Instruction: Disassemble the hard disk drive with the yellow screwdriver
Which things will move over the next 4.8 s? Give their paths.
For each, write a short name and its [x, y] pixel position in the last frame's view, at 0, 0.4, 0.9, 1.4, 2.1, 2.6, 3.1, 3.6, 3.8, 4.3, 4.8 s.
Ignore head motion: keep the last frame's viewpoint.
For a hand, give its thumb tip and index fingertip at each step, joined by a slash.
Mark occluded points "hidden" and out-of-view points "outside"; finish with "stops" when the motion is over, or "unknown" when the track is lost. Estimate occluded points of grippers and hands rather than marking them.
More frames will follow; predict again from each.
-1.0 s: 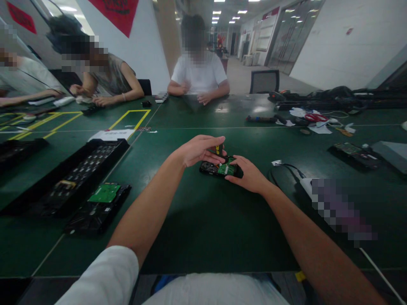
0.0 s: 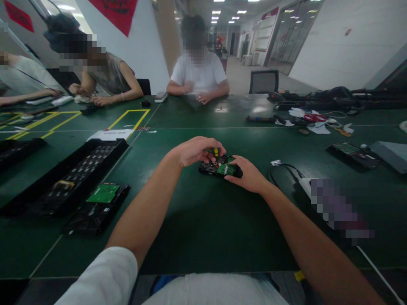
yellow and black screwdriver: [216, 152] [218, 154] [216, 152] [221, 156] [220, 153] [215, 149] [224, 154] [219, 149] [220, 151] [217, 150] [222, 153]
left hand: [223, 145]/[225, 153] [228, 145]/[228, 152] [225, 142]/[226, 148] [230, 146]/[230, 155] [230, 145]/[229, 153] [221, 138]/[223, 147] [232, 144]/[231, 152] [225, 139]/[226, 147] [228, 142]/[229, 150] [223, 141]/[226, 149] [230, 142]/[229, 151]

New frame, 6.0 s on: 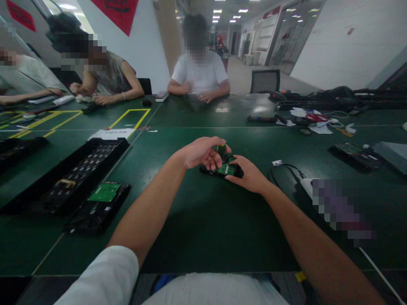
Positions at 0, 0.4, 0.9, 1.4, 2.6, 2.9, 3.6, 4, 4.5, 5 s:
left hand: [227, 141]/[230, 151] [224, 141]/[228, 153] [221, 142]/[225, 153] [224, 145]/[224, 153] [223, 142]/[224, 153] [233, 149]/[228, 157] [225, 140]/[219, 149] [233, 147]/[227, 156] [227, 143]/[227, 153] [224, 139]/[222, 146]

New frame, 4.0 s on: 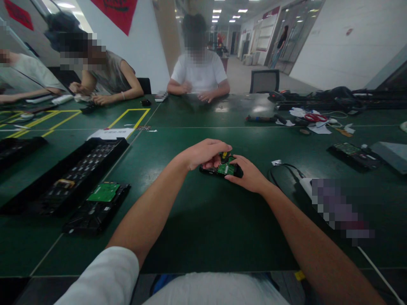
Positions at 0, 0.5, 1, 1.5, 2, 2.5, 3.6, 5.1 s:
left hand: [233, 148]/[228, 156] [228, 143]/[227, 154] [224, 139]/[222, 147] [236, 142]/[237, 150] [234, 142]/[237, 148] [232, 142]/[231, 148] [229, 133]/[231, 141] [233, 137]/[227, 143]

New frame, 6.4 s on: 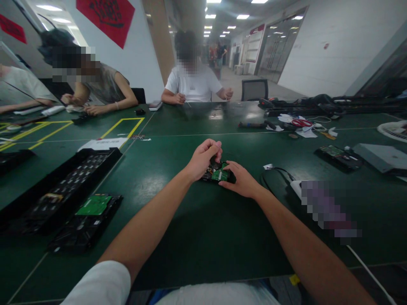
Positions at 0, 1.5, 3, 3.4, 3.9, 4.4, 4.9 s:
left hand: [221, 143]/[217, 151] [220, 141]/[218, 151] [220, 142]/[217, 150] [220, 140]/[221, 153] [221, 141]/[216, 151] [214, 136]/[219, 148] [219, 140]/[216, 149]

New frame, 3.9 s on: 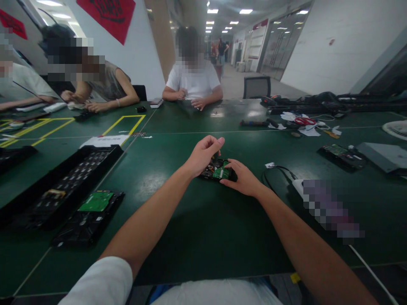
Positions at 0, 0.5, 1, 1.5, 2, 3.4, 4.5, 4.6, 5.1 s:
left hand: [224, 138]/[218, 148] [217, 133]/[221, 146] [222, 137]/[218, 146] [221, 137]/[223, 145] [222, 137]/[219, 144] [221, 136]/[218, 151] [223, 138]/[219, 146] [224, 139]/[219, 147] [225, 140]/[225, 148]

